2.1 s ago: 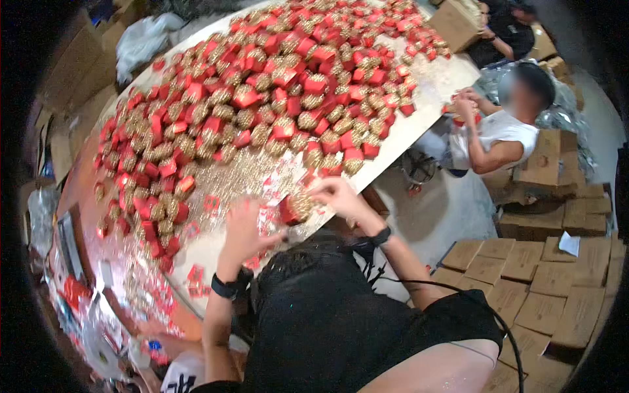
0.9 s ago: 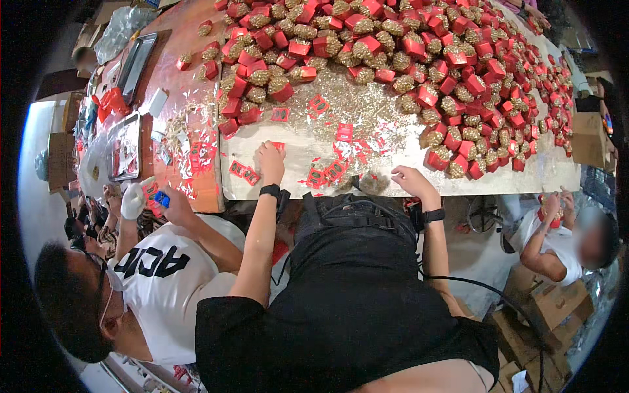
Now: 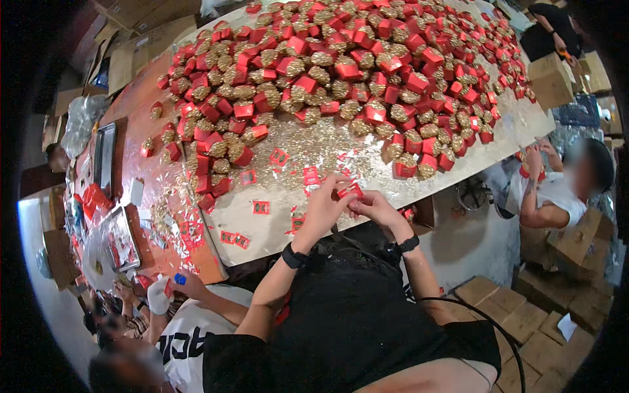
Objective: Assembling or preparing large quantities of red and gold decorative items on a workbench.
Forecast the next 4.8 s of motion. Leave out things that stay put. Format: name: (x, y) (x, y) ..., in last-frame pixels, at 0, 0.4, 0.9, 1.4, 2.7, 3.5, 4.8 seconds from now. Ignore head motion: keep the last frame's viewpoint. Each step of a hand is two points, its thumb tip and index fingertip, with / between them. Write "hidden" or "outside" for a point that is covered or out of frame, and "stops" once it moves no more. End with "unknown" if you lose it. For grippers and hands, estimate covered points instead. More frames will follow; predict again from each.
gold pinecone ornament in red pot: (393, 148) (393, 148) (382, 139) (394, 129) (388, 178) (405, 218) hidden
small red paper tag: (349, 191) (391, 179) (436, 158) (459, 118) (419, 155) hidden hidden
small red paper tag: (260, 207) (260, 207) (260, 207) (260, 207) (260, 207) (261, 205) (456, 192)
left hand: (352, 196)/(346, 182) (380, 147)/(373, 148) (395, 149)/(387, 146) (388, 126)/(366, 109) (403, 196)/(375, 166) (266, 206)/(254, 201) (409, 170)/(392, 158)
right hand: (351, 203)/(348, 205) (395, 194)/(385, 193) (437, 167)/(431, 158) (440, 136)/(440, 127) (419, 172)/(421, 175) (410, 229)/(412, 229) (464, 193)/(456, 187)

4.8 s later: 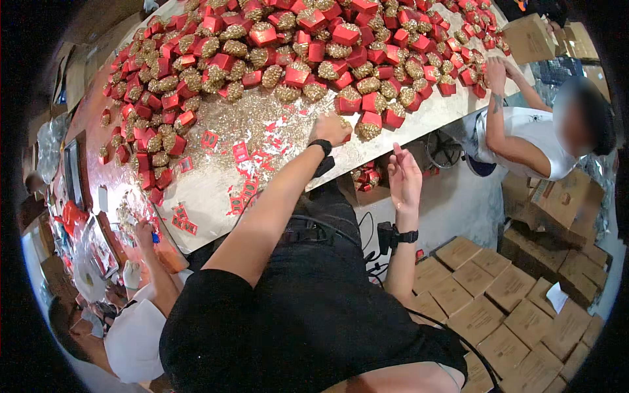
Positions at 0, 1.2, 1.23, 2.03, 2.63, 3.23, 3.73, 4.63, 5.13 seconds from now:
gold pinecone ornament in red pot: (341, 131) (283, 185) (286, 186) (327, 184) (350, 185) hidden hidden hidden hidden
gold pinecone ornament in red pot: hidden hidden hidden hidden hidden hidden hidden (222, 114) (248, 143)
small red paper tag: (397, 154) (277, 159) (278, 159) (344, 156) hidden hidden hidden hidden hidden
small red paper tag: (209, 140) (209, 140) (209, 140) (209, 140) (209, 140) (233, 133) (260, 148) (294, 130) (286, 106)
left hand: (352, 133)/(333, 121) (298, 196)/(286, 164) (297, 199)/(287, 167) (312, 181)/(309, 151) (218, 160)/(200, 157) (232, 135)/(229, 134) (253, 146)/(253, 141) (210, 112)/(217, 112) (250, 151)/(242, 131)
right hand: (410, 155)/(400, 148) (311, 168)/(305, 168) (313, 169)/(308, 169) (360, 182)/(357, 177) (347, 176)/(355, 181) (276, 150)/(276, 141) (267, 154)/(270, 153) (309, 117)/(297, 135) (279, 126)/(277, 116)

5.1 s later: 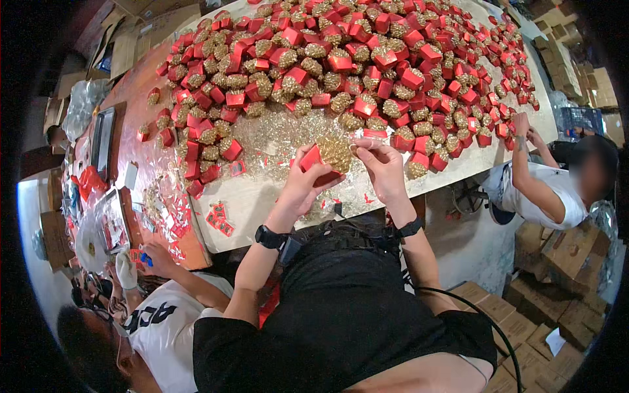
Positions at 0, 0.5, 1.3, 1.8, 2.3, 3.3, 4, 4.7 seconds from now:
gold pinecone ornament in red pot: (326, 159) (332, 172) (389, 193) (394, 216) hidden hidden hidden hidden
gold pinecone ornament in red pot: (230, 148) (230, 148) (230, 148) (234, 141) (262, 204) (337, 169) (322, 188) (345, 206)
small red paper tag: (374, 135) (376, 147) (408, 181) hidden hidden hidden hidden hidden
small red paper tag: (296, 167) (296, 167) (296, 167) (296, 167) (298, 167) (371, 159) (358, 169) (380, 194)
left hand: (329, 167)/(320, 147) (341, 188)/(323, 155) (300, 155)/(280, 130) (245, 142)/(232, 132) (269, 203)/(255, 191) (344, 180)/(338, 154) (334, 196)/(333, 169) (341, 220)/(348, 190)
right hand: (360, 151)/(358, 141) (367, 160)/(363, 157) (412, 197)/(413, 192) (403, 218)/(409, 215) (305, 166)/(305, 163) (360, 156)/(357, 148) (350, 171)/(348, 166) (369, 201)/(364, 196)

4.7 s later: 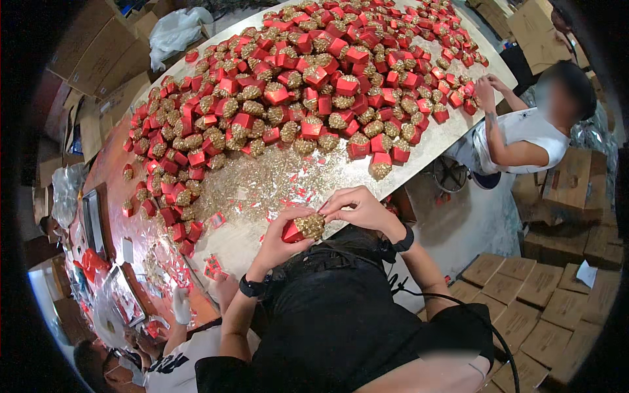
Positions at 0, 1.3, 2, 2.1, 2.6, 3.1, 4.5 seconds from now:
gold pinecone ornament in red pot: (304, 228) (394, 212) hidden hidden hidden hidden hidden
small red paper tag: hidden hidden hidden (270, 244) (266, 227) (296, 224) (344, 209)
left hand: (312, 240)/(307, 212) (342, 101)/(342, 69) (283, 244)/(263, 219) (272, 246)/(257, 228) (279, 230)/(260, 218) (289, 225)/(288, 220) (251, 170)/(262, 171)
right hand: (331, 216)/(325, 213) (401, 210)/(404, 209) (358, 204)/(360, 202) (330, 205)/(330, 202) (279, 230)/(263, 223) (304, 227)/(316, 232) (347, 194)/(344, 191)

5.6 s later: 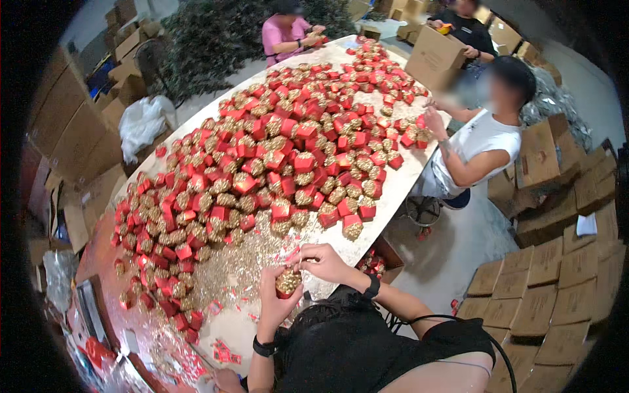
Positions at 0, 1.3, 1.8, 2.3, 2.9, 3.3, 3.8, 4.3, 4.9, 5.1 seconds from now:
gold pinecone ornament in red pot: (287, 282) (357, 282) hidden hidden hidden hidden hidden hidden hidden hidden
gold pinecone ornament in red pot: hidden hidden hidden (220, 217) (218, 242) (264, 276) (278, 273) (281, 275) (298, 276) (307, 277)
small red paper tag: hidden (276, 312) (284, 294) (303, 257) (310, 244) (279, 245) (278, 258) (279, 260) (291, 254) (307, 263)
left hand: (300, 287)/(285, 270) (278, 315)/(260, 308) (281, 293)/(276, 291) (244, 226)/(224, 212) (208, 236)/(209, 233) (269, 278)/(247, 268) (284, 282)/(264, 273) (282, 283)/(264, 269) (291, 286)/(283, 273) (304, 287)/(292, 273)
right hand: (299, 266)/(290, 263) (359, 279)/(363, 280) (288, 300)/(283, 297) (310, 251)/(310, 267) (313, 238)/(306, 238) (280, 255)/(276, 252) (283, 270)/(278, 264) (284, 272)/(278, 266) (306, 268)/(300, 269) (316, 267)/(312, 269)

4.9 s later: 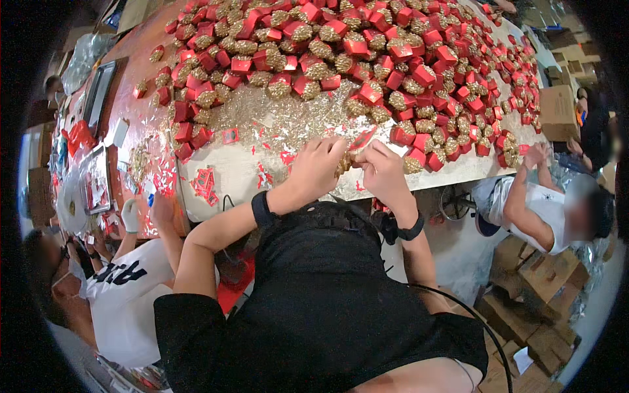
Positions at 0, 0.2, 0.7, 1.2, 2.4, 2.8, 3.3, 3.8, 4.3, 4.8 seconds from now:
gold pinecone ornament in red pot: (341, 162) (346, 169) (368, 192) (396, 211) hidden hidden hidden hidden hidden hidden
gold pinecone ornament in red pot: (356, 105) (356, 105) (356, 105) (348, 97) (243, 165) (287, 147) (333, 153) (333, 154) (357, 162) (449, 236)
small red paper tag: (363, 139) (367, 158) (388, 173) (414, 211) hidden hidden hidden hidden hidden hidden
small red paper tag: hidden hidden hidden hidden (254, 139) (342, 133) (357, 128) (356, 129) (381, 148) hidden
left hand: (334, 167)/(339, 149) (344, 177)/(345, 155) (363, 193)/(370, 173) (381, 98)/(373, 77) (258, 165)/(234, 159) (298, 158)/(286, 130) (339, 173)/(332, 129) (334, 173)/(331, 129) (347, 176)/(368, 141) (331, 94)/(333, 74)
right hand: (367, 162)/(363, 159) (374, 170)/(371, 169) (385, 194)/(385, 193) (401, 222)/(406, 219) (274, 143)/(270, 140) (344, 126)/(337, 122) (354, 139)/(349, 132) (352, 137)/(349, 132) (374, 156)/(372, 152) (447, 243)/(449, 243)

